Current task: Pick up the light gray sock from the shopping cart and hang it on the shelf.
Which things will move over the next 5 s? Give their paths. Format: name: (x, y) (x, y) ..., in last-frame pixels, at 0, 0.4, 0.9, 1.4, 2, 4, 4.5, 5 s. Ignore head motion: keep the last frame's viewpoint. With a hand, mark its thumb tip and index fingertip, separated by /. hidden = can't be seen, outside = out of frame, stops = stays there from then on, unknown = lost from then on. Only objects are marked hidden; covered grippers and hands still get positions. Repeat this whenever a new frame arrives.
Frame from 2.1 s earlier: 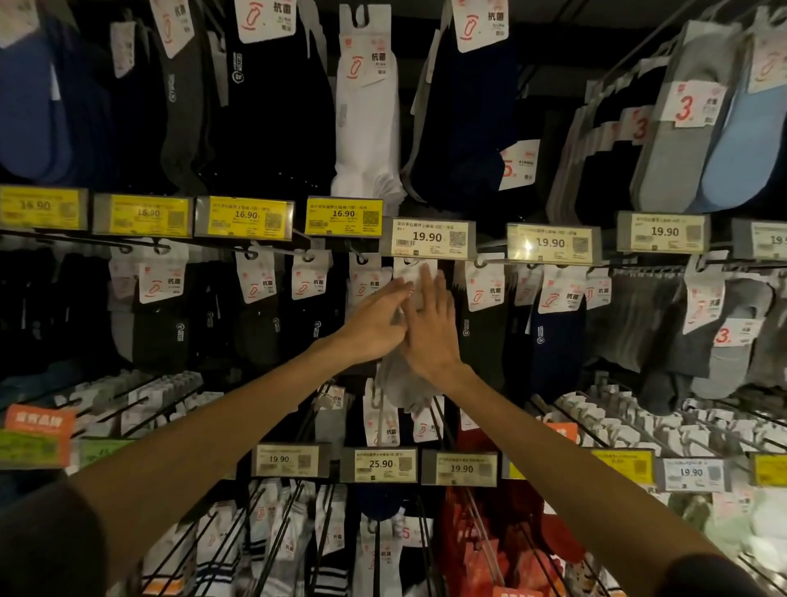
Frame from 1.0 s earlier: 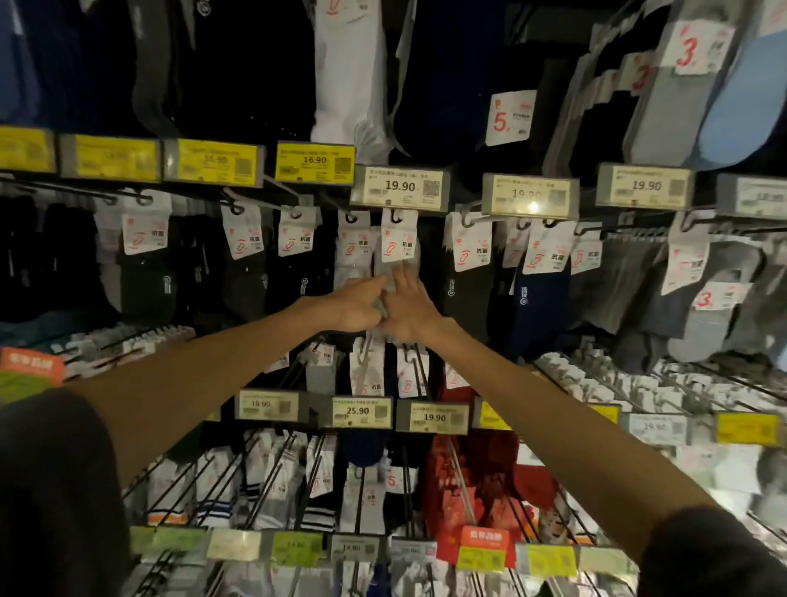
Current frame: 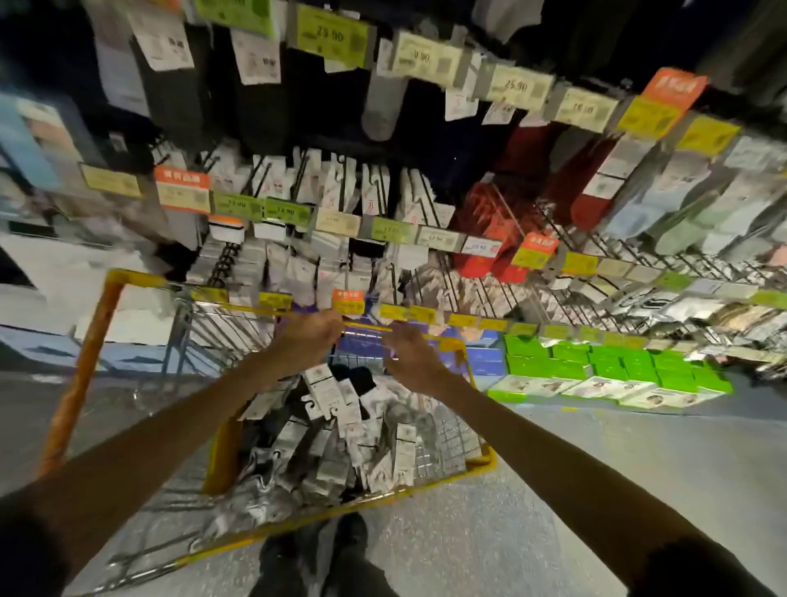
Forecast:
light gray ankle socks with white tag: hidden hidden hidden (394, 415) (390, 430) (349, 430) (340, 436) (331, 425)
left hand: (334, 326)/(335, 338) (345, 422)/(348, 418) (380, 440)/(380, 431) (391, 417)/(383, 400) (381, 427)/(373, 417) (334, 409)/(342, 419) (328, 408)/(334, 412) (335, 400)/(329, 399)
right hand: (391, 356)/(390, 343) (388, 438)/(390, 423) (385, 437)/(414, 427) (390, 420)/(388, 419) (382, 420)/(385, 418) (342, 409)/(340, 414) (331, 416)/(331, 419) (369, 398)/(363, 383)

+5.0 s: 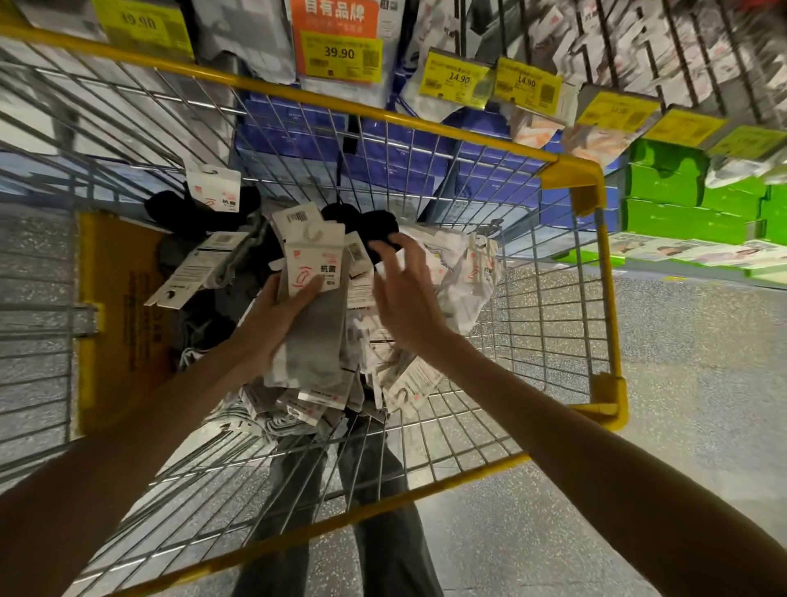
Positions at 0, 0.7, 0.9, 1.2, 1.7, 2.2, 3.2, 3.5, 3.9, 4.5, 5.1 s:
light gray ankle socks with white tag: hidden (429, 332) (437, 316) (430, 319) (354, 336) (329, 315) (314, 253) hidden hidden hidden hidden
light gray ankle socks with white tag: (315, 322) (320, 335) (322, 332) (318, 328) (312, 281) (270, 306) (181, 221) hidden hidden hidden hidden
left hand: (320, 279)/(312, 274) (330, 303)/(313, 288) (330, 305)/(314, 289) (327, 294)/(304, 270) (309, 255)/(298, 196) (259, 285)/(284, 282) (216, 67)/(251, 103) unknown
right hand: (388, 276)/(378, 247) (440, 343)/(425, 335) (457, 314)/(438, 315) (443, 298)/(428, 290) (392, 254)/(400, 241) (331, 345)/(342, 322) (300, 159)/(281, 162) unknown

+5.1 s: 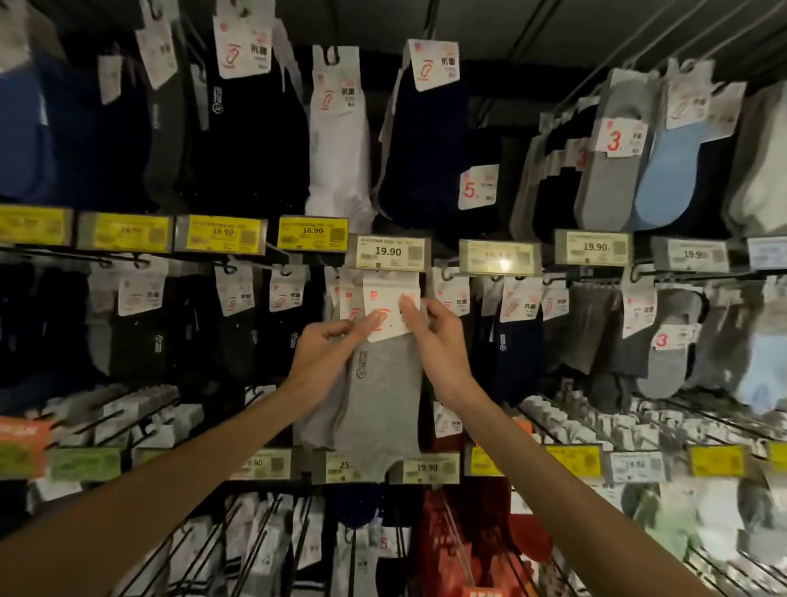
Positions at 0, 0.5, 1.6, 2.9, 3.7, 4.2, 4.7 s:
light gray ankle socks with white tag: (384, 384) (378, 377) (383, 371) (386, 344) hidden hidden hidden
light gray ankle socks with white tag: (326, 406) (321, 410) (315, 414) (341, 382) (376, 383) (401, 380) (394, 367)
left hand: (376, 320)/(379, 331) (373, 311)/(381, 329) (370, 293)/(386, 320) (353, 355)/(326, 301) (338, 322)/(341, 317) (312, 313)/(329, 312) (321, 309)/(341, 310)
right hand: (404, 303)/(398, 314) (403, 290)/(397, 300) (405, 272)/(397, 252) (389, 310)/(385, 313) (400, 301)/(403, 298) (412, 291)/(419, 272) (400, 281)/(397, 274)

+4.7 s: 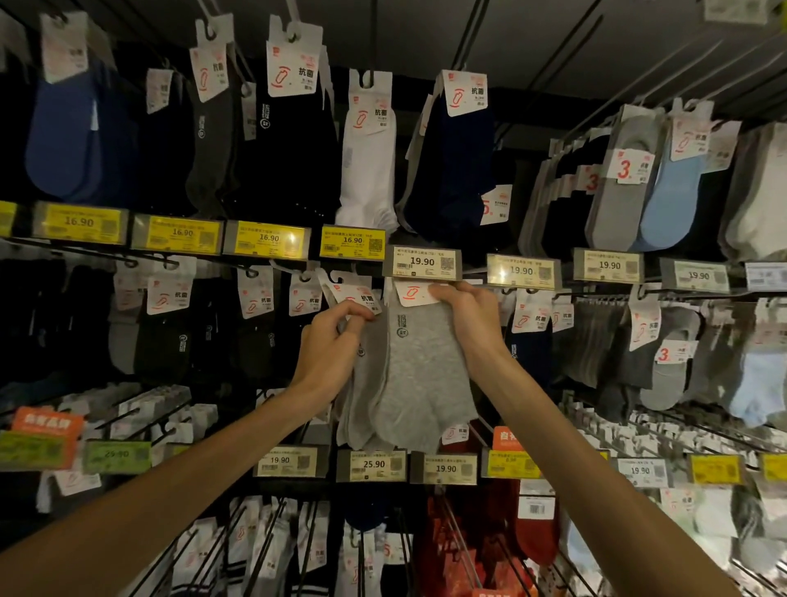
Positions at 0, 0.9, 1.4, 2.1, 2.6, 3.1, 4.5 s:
light gray ankle socks with white tag: (424, 369) (408, 352) hidden hidden hidden hidden hidden
light gray ankle socks with white tag: (363, 375) (360, 383) (427, 388) (414, 357) (410, 354) (400, 344) hidden
left hand: (357, 313)/(376, 314) (359, 339)/(342, 301) (417, 339)/(408, 308) (407, 297)/(399, 280) (390, 340)/(402, 312) (385, 360)/(392, 339) outside
right hand: (432, 289)/(428, 283) (425, 316)/(417, 320) (439, 325)/(433, 317) (431, 295)/(434, 282) (422, 304)/(425, 295) (416, 334)/(426, 329) outside

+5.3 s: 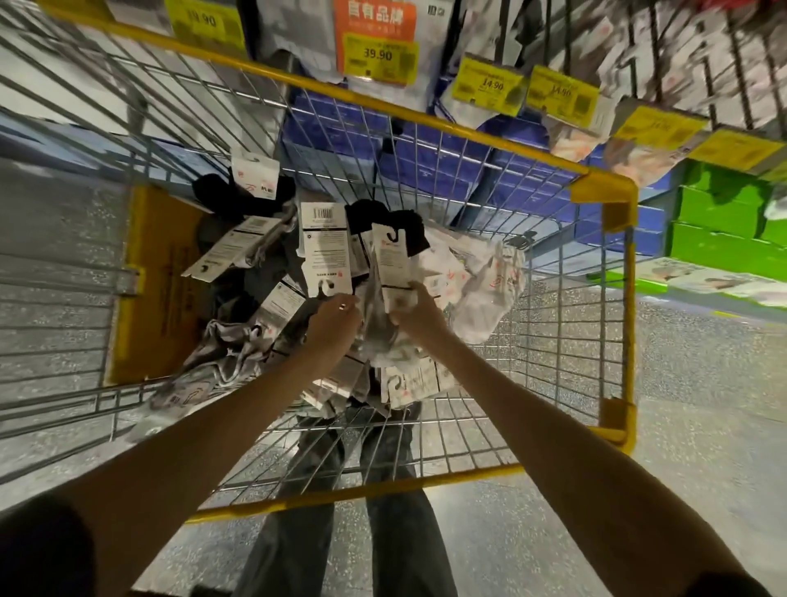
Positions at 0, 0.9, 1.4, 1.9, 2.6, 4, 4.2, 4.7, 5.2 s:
bunch of light gray socks: (369, 322) (336, 324) (314, 293) (319, 306) (229, 303) (190, 191) (106, 117) hidden hidden
short light gray socks with white tag: hidden hidden hidden hidden (322, 332) (333, 260) (242, 208) hidden hidden
left hand: (353, 308)/(365, 304) (323, 293)/(327, 292) (310, 265)/(303, 250) (320, 298)/(339, 290) (224, 275)/(234, 279) (186, 190)/(183, 188) (143, 99)/(148, 93) unknown
right hand: (393, 317)/(404, 287) (421, 389)/(407, 344) (445, 324)/(434, 325) (348, 280)/(333, 285) (342, 320)/(329, 298) (354, 142)/(325, 170) (207, 6)/outside unknown

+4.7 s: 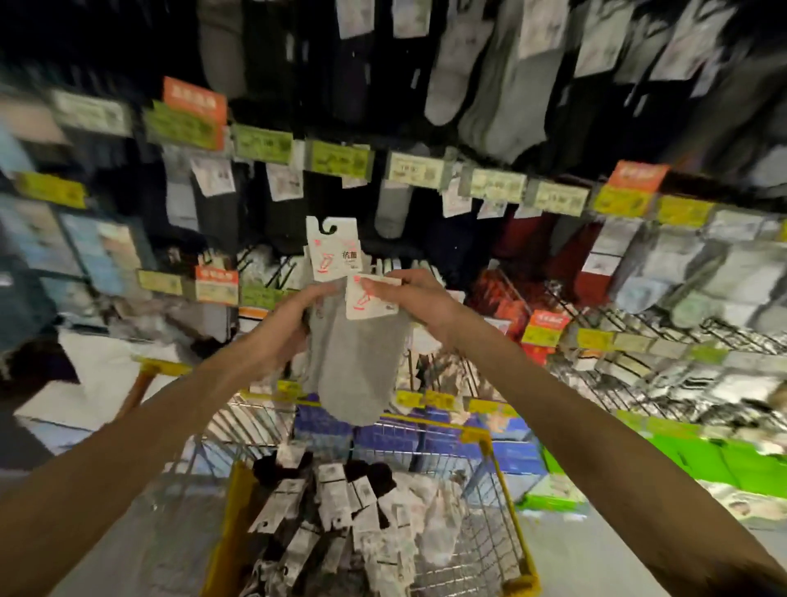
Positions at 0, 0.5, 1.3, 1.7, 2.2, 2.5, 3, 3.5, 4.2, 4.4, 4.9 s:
bunch of light gray socks: (320, 320) (330, 246) (345, 234) (321, 234) (298, 303) (332, 297) (353, 284) (361, 261) (355, 260) (354, 256) (354, 251)
short light gray socks with white tag: (363, 351) (386, 288) (401, 248) (404, 250) (455, 316) (433, 304) (419, 268) (416, 245) (415, 246) (412, 244) (411, 240)
left hand: (343, 293)/(356, 292) (387, 225)/(378, 225) (385, 157)/(380, 167) (323, 183)/(322, 175) (294, 260)/(293, 254) (335, 263)/(334, 254) (358, 237)/(351, 248) (372, 221)/(371, 232) (369, 220)/(375, 235) (367, 212)/(372, 231) (364, 212)/(372, 225)
right hand: (362, 288)/(366, 297) (392, 233)/(419, 200) (409, 196)/(422, 187) (425, 207)/(439, 202) (466, 286)/(473, 286) (440, 275)/(444, 272) (430, 239)/(434, 237) (424, 222)/(430, 210) (418, 202)/(420, 190) (417, 198)/(418, 193) (417, 194)/(421, 192)

